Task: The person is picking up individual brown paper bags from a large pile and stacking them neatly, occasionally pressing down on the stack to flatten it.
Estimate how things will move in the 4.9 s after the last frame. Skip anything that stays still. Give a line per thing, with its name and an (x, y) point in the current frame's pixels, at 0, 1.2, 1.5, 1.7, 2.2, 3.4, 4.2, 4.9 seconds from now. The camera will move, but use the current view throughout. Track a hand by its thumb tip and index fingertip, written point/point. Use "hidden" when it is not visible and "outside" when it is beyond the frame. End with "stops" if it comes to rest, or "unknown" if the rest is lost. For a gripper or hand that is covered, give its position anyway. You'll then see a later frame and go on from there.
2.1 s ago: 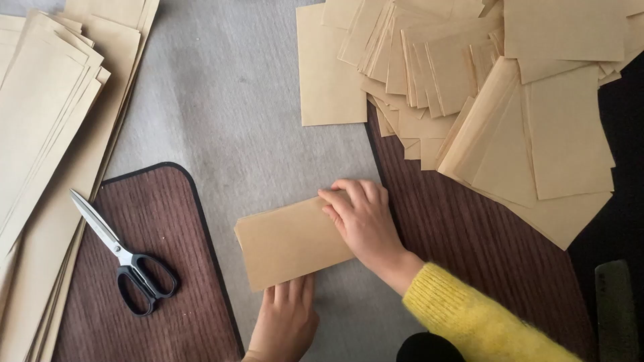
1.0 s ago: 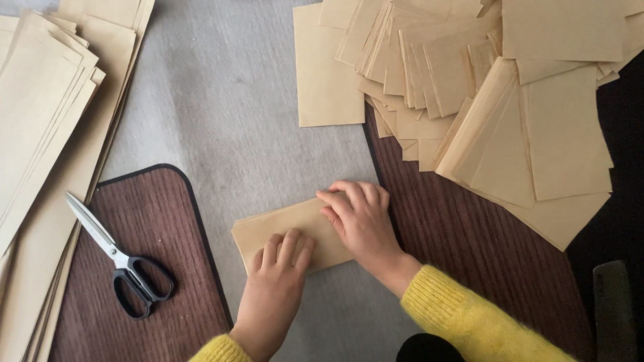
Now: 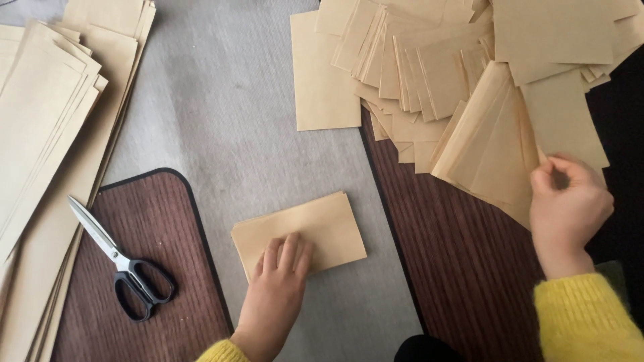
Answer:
brown paper bag: (563, 131) (297, 247) (298, 243) stops
left hand: (285, 277)/(306, 241) (286, 289)/(288, 274) (288, 290)/(284, 284) (291, 290)/(292, 273) (230, 286)/(222, 243) (254, 258)/(240, 233) (253, 260)/(233, 235) (302, 269)/(277, 223)
right hand: (551, 168)/(550, 163) (333, 229)/(346, 181) (331, 228)/(352, 187) (330, 228)/(348, 194) (331, 228)/(349, 193) (332, 228)/(350, 191) (331, 229)/(350, 197) (308, 251)/(308, 201)

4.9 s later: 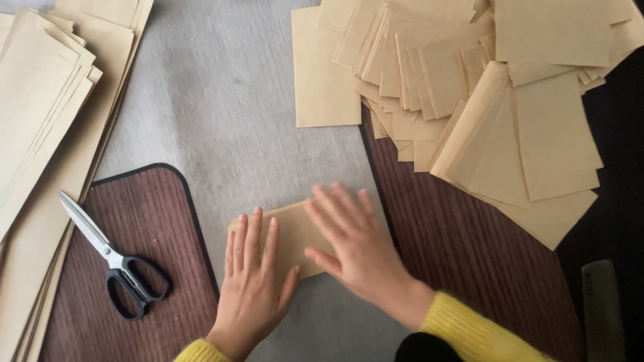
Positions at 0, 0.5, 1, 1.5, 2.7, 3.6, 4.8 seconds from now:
brown paper bag: (554, 136) (554, 136) (554, 136) (554, 136) (302, 310) (292, 247) (287, 246)
left hand: (298, 268)/(274, 222) (298, 258)/(282, 216) (301, 271)/(298, 243) (319, 287)/(318, 256) (322, 299)/(325, 265) (329, 298)/(321, 260) (336, 337)/(336, 299)
right hand: (305, 251)/(306, 200) (299, 238)/(295, 199) (297, 236)/(297, 199) (452, 189)/(459, 175) (344, 241)/(340, 199) (331, 213)/(347, 184) (328, 210)/(339, 185)

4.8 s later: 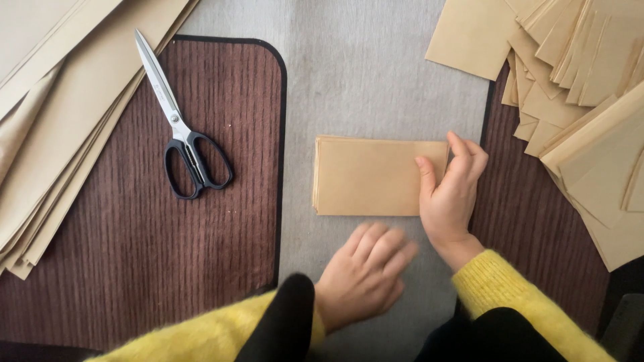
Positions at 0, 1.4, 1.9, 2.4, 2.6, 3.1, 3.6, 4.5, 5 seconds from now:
left hand: (397, 278)/(415, 244) (375, 218)/(383, 203) (375, 226)/(383, 196) (362, 223)/(380, 196) (363, 223)/(380, 196) (367, 225)/(381, 196) (362, 226)/(380, 198) (358, 225)/(381, 198) (367, 226)/(384, 200)
right hand: (423, 158)/(451, 136) (420, 158)/(435, 143) (508, 157)/(500, 154) outside (643, 176)/outside outside (626, 174)/(636, 169) (633, 178)/(637, 180) outside

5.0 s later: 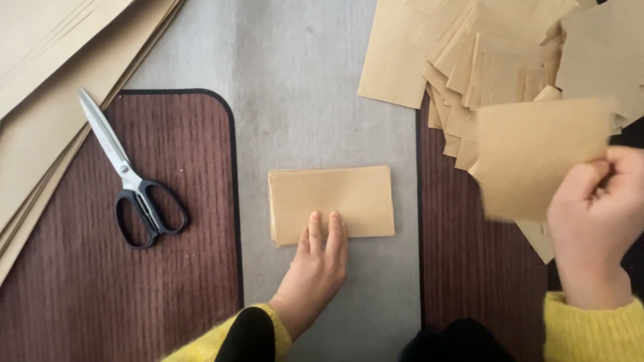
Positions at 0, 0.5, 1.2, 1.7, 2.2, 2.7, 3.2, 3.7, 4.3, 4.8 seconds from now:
brown paper bag: (543, 158) (362, 213) (338, 203) stops
left hand: (331, 251)/(343, 223) (335, 262)/(342, 237) (340, 265)/(343, 235) (360, 282)/(351, 273) (324, 207)/(312, 167) (323, 207)/(313, 165) (321, 206)/(312, 166) (341, 237)/(346, 211) (354, 254)/(371, 236) (373, 283)/(390, 269)
right hand: (604, 165)/(594, 164) (356, 178)/(352, 177) (327, 174)/(325, 174) (325, 175)/(325, 172) (323, 172)/(323, 169) (324, 172)/(323, 166) (362, 176)/(352, 158) (376, 175)/(371, 153) (534, 200)/(556, 187) (561, 201)/(555, 203)

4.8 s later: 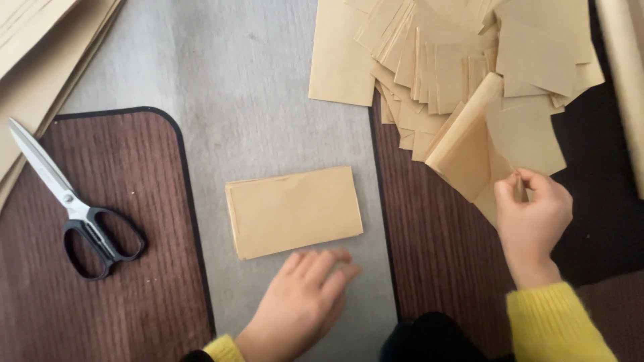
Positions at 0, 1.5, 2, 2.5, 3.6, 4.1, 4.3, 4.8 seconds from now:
brown paper bag: (521, 152) (299, 213) (297, 212) (297, 212) (297, 212) hidden hidden hidden
brown paper bag: hidden (519, 159) (519, 159) (519, 159) (355, 268) (310, 226) (303, 217) (301, 213)
left hand: (340, 285)/(355, 268) (251, 223)/(239, 207) (246, 222)/(233, 210) (255, 226)/(257, 219) (295, 260)/(293, 262) (248, 231)/(252, 229) (243, 228)/(246, 226) (247, 223)/(240, 218)
right hand: (517, 181)/(513, 184) (355, 198)/(357, 183) (368, 191)/(372, 185) (492, 175)/(515, 162) (390, 252)/(368, 243) (366, 213)/(368, 202) (358, 200)/(361, 185) (357, 197)/(364, 183)

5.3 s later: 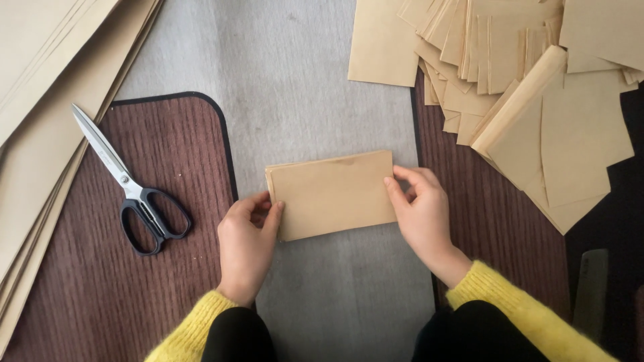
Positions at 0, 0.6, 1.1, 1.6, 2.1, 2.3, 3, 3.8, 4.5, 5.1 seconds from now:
brown paper bag: (576, 146) (576, 146) (576, 146) (577, 140) (578, 128) (436, 234) (335, 201) (331, 196) stops
brown paper bag: hidden hidden hidden hidden hidden (560, 137) (560, 137) (560, 137) (560, 137) (452, 171)
left hand: (278, 204)/(267, 196) (275, 205)/(269, 195) (266, 208)/(258, 195) (291, 214)/(293, 192) (311, 224)/(315, 197) (339, 245)/(320, 183) (290, 204)/(279, 198) (285, 201)/(266, 192) (275, 200)/(267, 190) (322, 228)/(317, 185)
right hand: (390, 180)/(394, 170) (385, 181)/(389, 170) (507, 155)/(510, 147) (555, 166)/(554, 162) (585, 143)/(595, 142) (484, 228)/(475, 219) (386, 194)/(394, 179) (381, 187)/(393, 175) (513, 157)/(541, 145) (477, 206)/(475, 201)

